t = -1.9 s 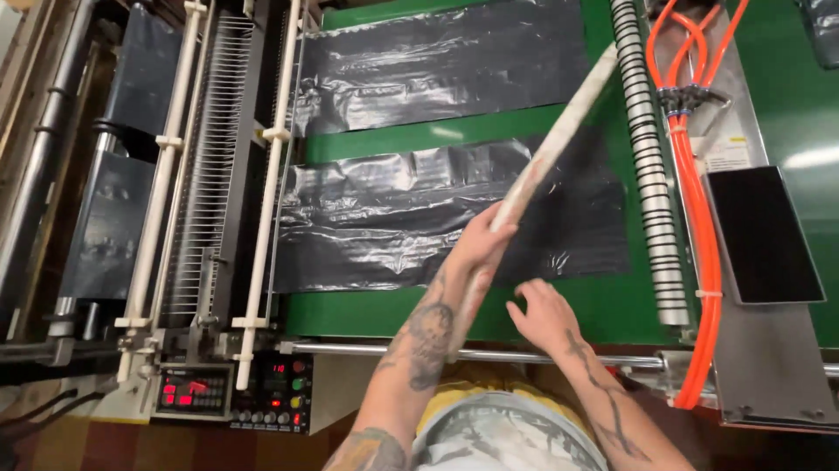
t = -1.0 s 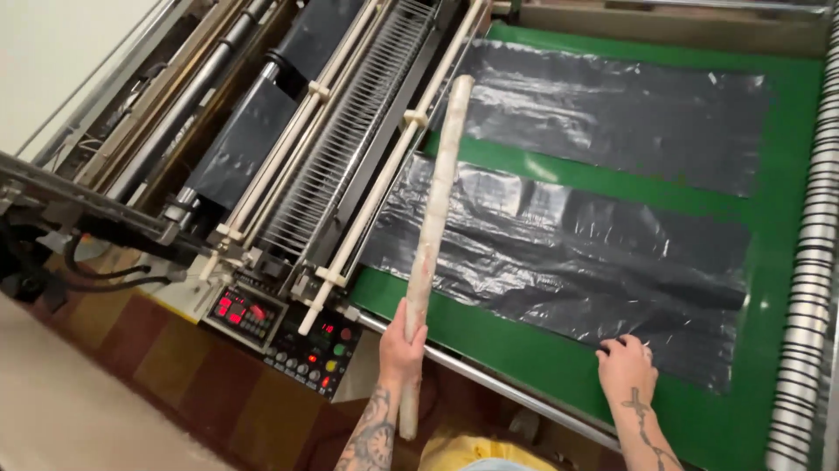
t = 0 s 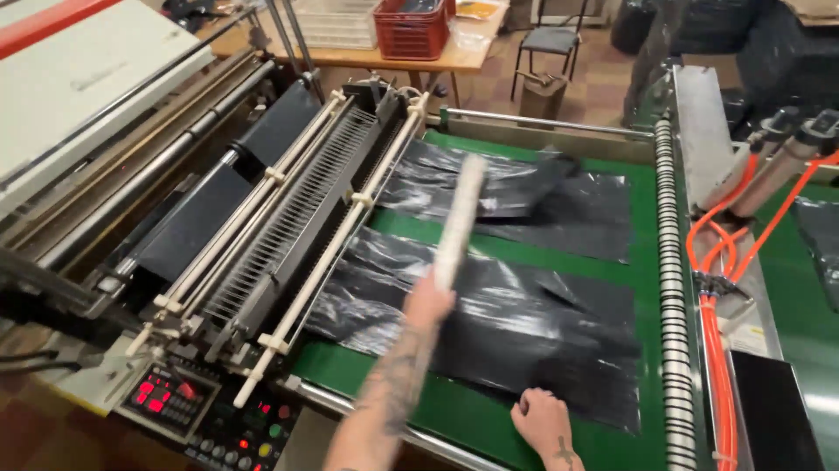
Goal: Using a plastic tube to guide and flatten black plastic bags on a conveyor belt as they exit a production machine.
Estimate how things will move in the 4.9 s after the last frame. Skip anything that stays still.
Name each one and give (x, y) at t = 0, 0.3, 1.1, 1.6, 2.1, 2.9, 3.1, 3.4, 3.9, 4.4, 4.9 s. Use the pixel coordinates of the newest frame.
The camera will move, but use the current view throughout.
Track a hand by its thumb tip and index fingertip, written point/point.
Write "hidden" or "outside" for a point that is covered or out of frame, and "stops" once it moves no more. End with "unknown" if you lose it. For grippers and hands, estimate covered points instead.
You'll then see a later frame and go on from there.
long white plastic tube: (446, 272) (560, 313) (349, 321) (402, 266) (532, 327) (351, 317) (368, 269) (472, 288) (491, 337) (364, 336) (382, 274)
left hand: (451, 298)/(441, 280) (560, 325)/(555, 308) (358, 378)/(331, 356) (414, 285)/(394, 264) (527, 350)/(521, 316) (353, 360)/(333, 334) (372, 298)/(353, 275) (470, 298)/(455, 275) (475, 380)/(468, 342) (360, 385)/(341, 359) (388, 305)/(371, 278)
right hand: (519, 413)/(528, 417) (509, 429)/(514, 426) (513, 414)/(524, 396) (497, 407)/(507, 411) (506, 413)/(515, 417) (515, 415)/(524, 399) (515, 415)/(522, 398) (501, 422)/(507, 423) (504, 417)/(510, 414) (517, 413)/(531, 398) (513, 413)/(517, 412)

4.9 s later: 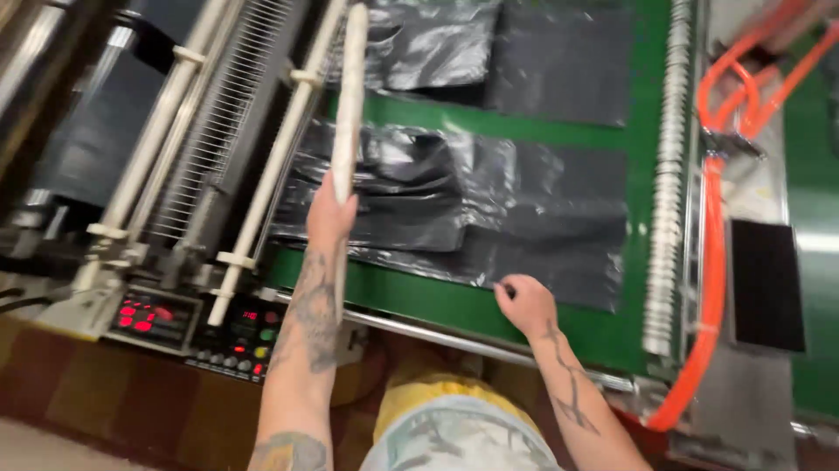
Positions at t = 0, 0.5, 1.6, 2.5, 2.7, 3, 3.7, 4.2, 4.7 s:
long white plastic tube: (343, 164) (535, 184) (306, 146) (399, 230) (322, 221) (300, 194) (517, 206) (371, 240) (310, 230)
left hand: (357, 198)/(333, 170) (540, 203)/(527, 178) (320, 212)/(293, 189) (382, 289)/(368, 256) (332, 298)/(308, 268) (327, 292)/(298, 273) (524, 217)/(509, 193) (375, 307)/(352, 277) (329, 278)/(299, 260)
right hand: (497, 290)/(501, 288) (491, 308)/(500, 311) (502, 294)/(511, 283) (518, 287)/(517, 273) (512, 292)/(517, 278) (508, 296)/(514, 280) (500, 306)/(499, 300) (505, 290)/(515, 281) (506, 297)/(515, 286)

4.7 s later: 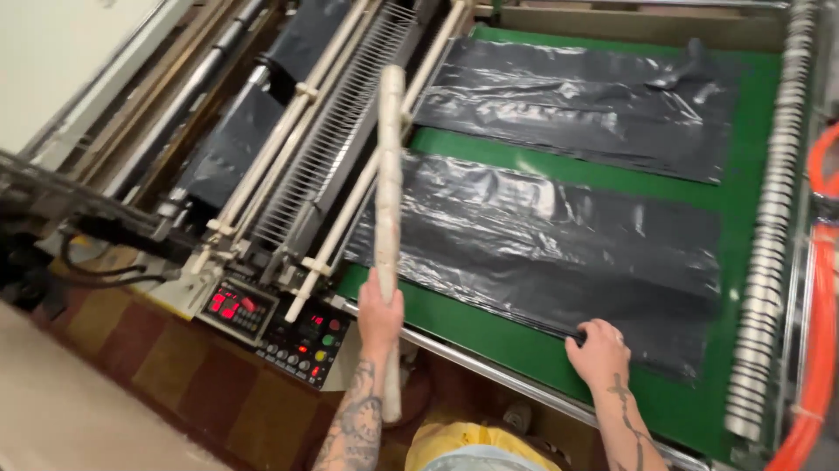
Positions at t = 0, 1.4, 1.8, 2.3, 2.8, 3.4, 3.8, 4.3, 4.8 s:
long white plastic tube: (387, 242) (424, 251) (369, 208) (585, 236) (469, 244) (369, 214) (484, 196) (573, 200) (440, 250)
left hand: (397, 289)/(373, 268) (418, 303)/(401, 275) (380, 245)/(356, 221) (583, 248)/(580, 232) (455, 302)/(442, 269) (378, 263)/(359, 245) (489, 215)/(483, 203) (565, 217)/(576, 205) (428, 305)/(416, 275)
right hand: (568, 338)/(579, 329) (561, 333)/(571, 329) (560, 337)/(566, 333) (563, 367)/(573, 375) (596, 235)/(556, 179) (516, 317)/(521, 289) (540, 375)/(549, 374) (581, 305)/(596, 291) (554, 352)/(574, 333)

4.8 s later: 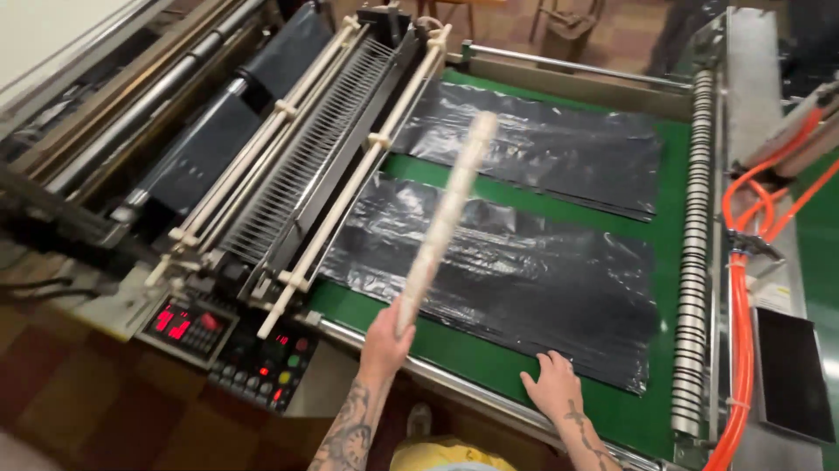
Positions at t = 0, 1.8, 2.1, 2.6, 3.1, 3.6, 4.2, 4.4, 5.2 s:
long white plastic tube: (423, 272) (383, 282) (398, 275) (376, 246) (542, 253) (452, 304) (376, 276) (374, 277) (498, 230)
left hand: (411, 326)/(399, 296) (378, 339)/(362, 319) (379, 340)/(377, 332) (375, 322)/(362, 307) (551, 265)/(543, 248) (434, 345)/(436, 318) (376, 344)/(357, 322) (378, 335)/(357, 312) (504, 252)/(493, 230)

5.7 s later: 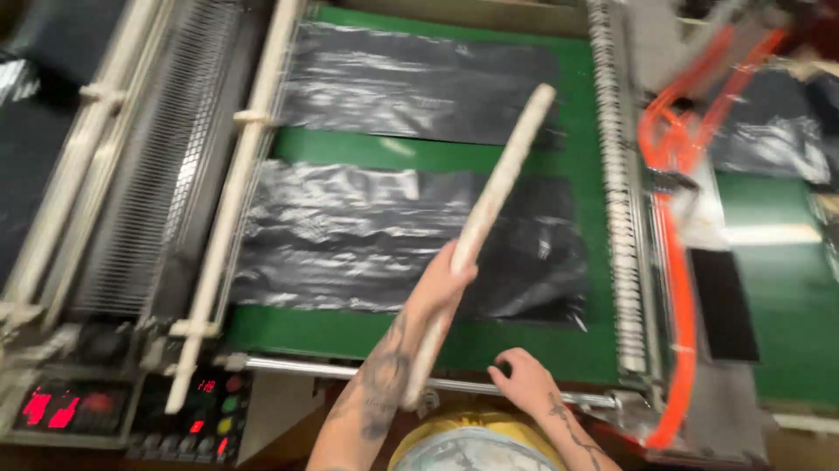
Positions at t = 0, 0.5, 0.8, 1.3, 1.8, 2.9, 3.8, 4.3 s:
long white plastic tube: (471, 241) (299, 293) (254, 277) (498, 219) (419, 288) (472, 207) (296, 282) (270, 222)
left hand: (472, 270)/(468, 245) (319, 361)/(286, 337) (272, 322)/(235, 293) (506, 236)/(487, 210) (420, 327)/(407, 291) (482, 227)/(473, 211) (314, 348)/(280, 321) (289, 247)/(252, 220)
right hand: (492, 369)/(497, 365) (476, 335)/(489, 311) (483, 349)/(490, 317) (489, 340)/(494, 333) (495, 331)/(498, 323) (492, 365)/(497, 362) (480, 343)/(489, 320) (479, 340)/(485, 325)

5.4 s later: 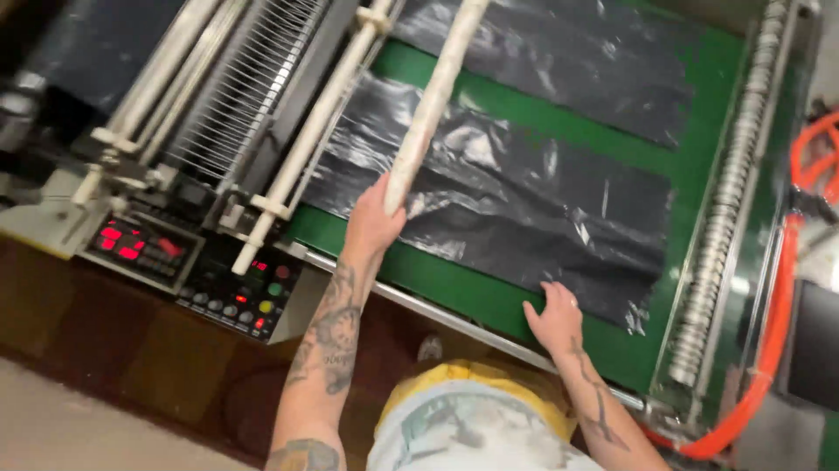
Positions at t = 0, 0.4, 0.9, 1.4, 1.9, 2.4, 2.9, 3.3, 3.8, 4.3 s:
long white plastic tube: (412, 150) (351, 124) (582, 173) (483, 235) (360, 150) (470, 147) (543, 242) (365, 202) (367, 149) (584, 203)
left hand: (405, 209)/(391, 173) (353, 178)/(331, 142) (590, 195)/(578, 165) (462, 276)/(459, 238) (354, 225)/(332, 197) (474, 174)/(457, 147) (525, 273)/(520, 239) (362, 272)/(340, 246) (372, 197)/(349, 164) (596, 215)/(577, 192)
right hand: (527, 303)/(543, 284) (528, 306)/(542, 287) (530, 309)/(536, 302) (532, 305)/(543, 292) (519, 306)/(537, 290) (529, 301)/(540, 294) (533, 302)/(536, 303) (523, 305)/(537, 293) (519, 306)/(530, 296) (528, 317)/(531, 314)

